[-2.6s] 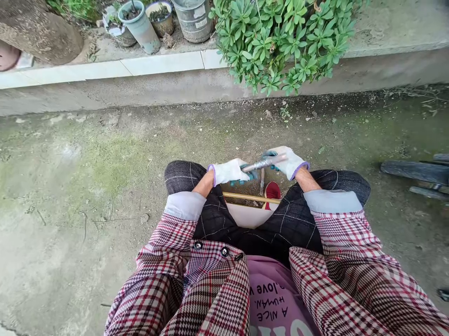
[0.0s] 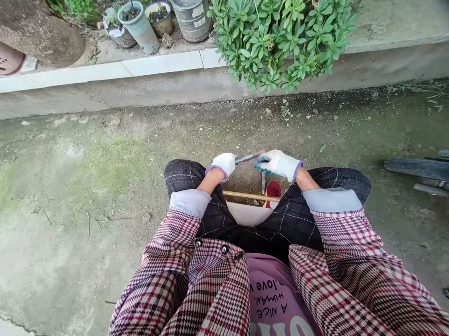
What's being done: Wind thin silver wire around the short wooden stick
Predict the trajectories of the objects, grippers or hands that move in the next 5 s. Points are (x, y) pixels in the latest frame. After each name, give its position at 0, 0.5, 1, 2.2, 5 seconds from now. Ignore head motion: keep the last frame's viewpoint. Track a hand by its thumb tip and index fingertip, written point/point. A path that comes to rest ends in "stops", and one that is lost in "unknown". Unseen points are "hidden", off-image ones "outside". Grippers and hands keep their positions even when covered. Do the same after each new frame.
long wooden stick with thick coil of silver wire: (246, 158) hidden hidden (241, 152) (265, 161)

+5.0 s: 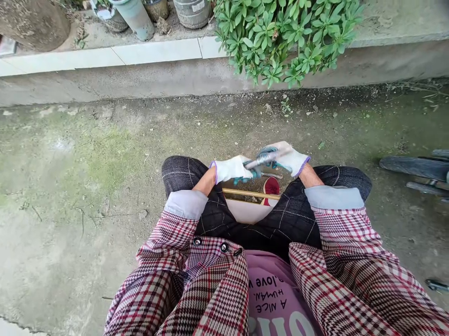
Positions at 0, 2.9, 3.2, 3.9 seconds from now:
long wooden stick with thick coil of silver wire: (265, 159) (251, 172) (264, 156) (231, 131)
short wooden stick with small wire winding: (270, 175) (273, 181) (268, 179) (247, 165)
left hand: (249, 174)/(252, 173) (237, 173)/(239, 174) (250, 172)/(254, 168) (246, 137)/(247, 128)
right hand: (262, 156)/(260, 159) (261, 161)/(258, 163) (265, 153)/(260, 151) (246, 154)/(246, 145)

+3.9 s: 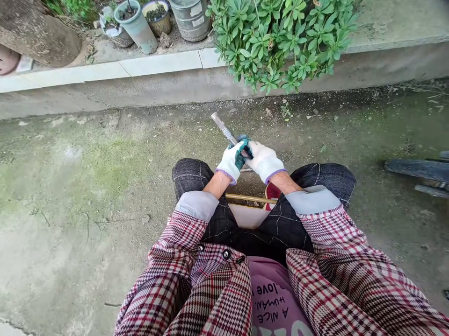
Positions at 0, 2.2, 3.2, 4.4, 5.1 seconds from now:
long wooden stick with thick coil of silver wire: (230, 137) hidden hidden hidden (259, 139)
short wooden stick with small wire winding: (247, 170) (254, 181) (255, 180) (238, 171) (240, 179)
left hand: (245, 142)/(246, 134) (241, 159)/(241, 161) (242, 166)/(244, 165) (237, 158)/(242, 159) (246, 167)/(250, 166)

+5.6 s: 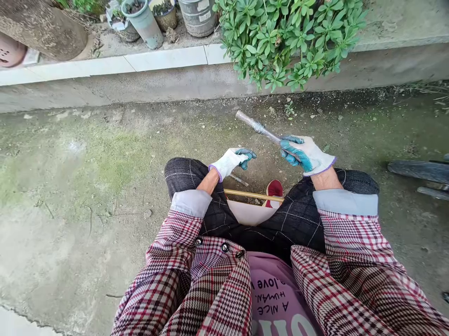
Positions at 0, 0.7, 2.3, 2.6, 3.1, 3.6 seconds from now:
long wooden stick with thick coil of silver wire: (262, 131) (251, 177) (263, 173) (265, 146) (256, 161) (264, 167)
short wooden stick with small wire winding: (237, 179) hidden hidden (242, 171) (252, 174) hidden
left hand: (252, 156)/(254, 157) (249, 163)/(251, 165) (244, 159)/(245, 162) (249, 165)/(255, 164) (248, 165)/(251, 167) unknown
right hand: (276, 142)/(280, 143) (273, 177)/(270, 175) (274, 174)/(274, 174) (276, 153)/(277, 153) (274, 166)/(275, 163) (274, 169)/(276, 170)

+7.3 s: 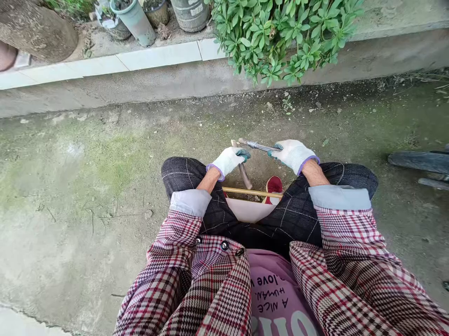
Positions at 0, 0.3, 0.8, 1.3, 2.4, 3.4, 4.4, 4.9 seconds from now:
long wooden stick with thick coil of silver wire: (258, 147) (253, 134) (251, 127) (261, 109) (302, 102) (320, 106) (363, 82) (359, 71)
short wooden stick with small wire winding: (241, 166) (251, 148) (253, 155) (244, 136) (227, 107) (246, 129) (249, 122) (261, 117)
left hand: (244, 160)/(250, 159) (242, 149)/(245, 141) (256, 153)/(249, 138) (254, 148)/(247, 135) (224, 121)/(242, 123) (241, 130)/(257, 152) (250, 138)/(255, 140) (265, 150)/(254, 135)
right hand: (268, 153)/(274, 156) (264, 144)/(270, 149) (264, 142)/(271, 144) (279, 140)/(278, 138) (303, 145)/(292, 144) (265, 148)/(273, 145) (284, 136)/(291, 138) (282, 126)/(290, 131)

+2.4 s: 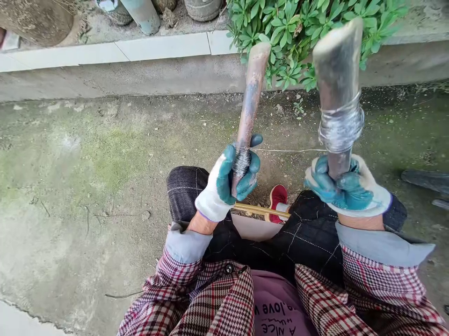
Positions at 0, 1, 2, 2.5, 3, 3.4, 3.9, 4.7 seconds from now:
long wooden stick with thick coil of silver wire: (340, 126) (378, 144) outside outside (421, 121) (303, 138) (342, 129) (365, 153)
short wooden stick with small wire winding: (247, 126) (264, 149) (272, 145) (285, 139) (272, 146) (277, 159) (286, 167) (295, 179)
left hand: (243, 146)/(261, 143) (258, 151)/(274, 175) (273, 167)/(275, 165) (287, 179)/(272, 156) (264, 162)/(278, 165) (272, 169)/(276, 174) (274, 175)/(289, 214) (282, 197)/(291, 216)
right hand: (338, 181)/(318, 172) (291, 182)/(302, 180) (320, 173)/(327, 175) (321, 163)/(329, 169) (317, 174)/(318, 167) (278, 187)/(287, 175) (289, 183)/(301, 185) (307, 205)/(315, 206)

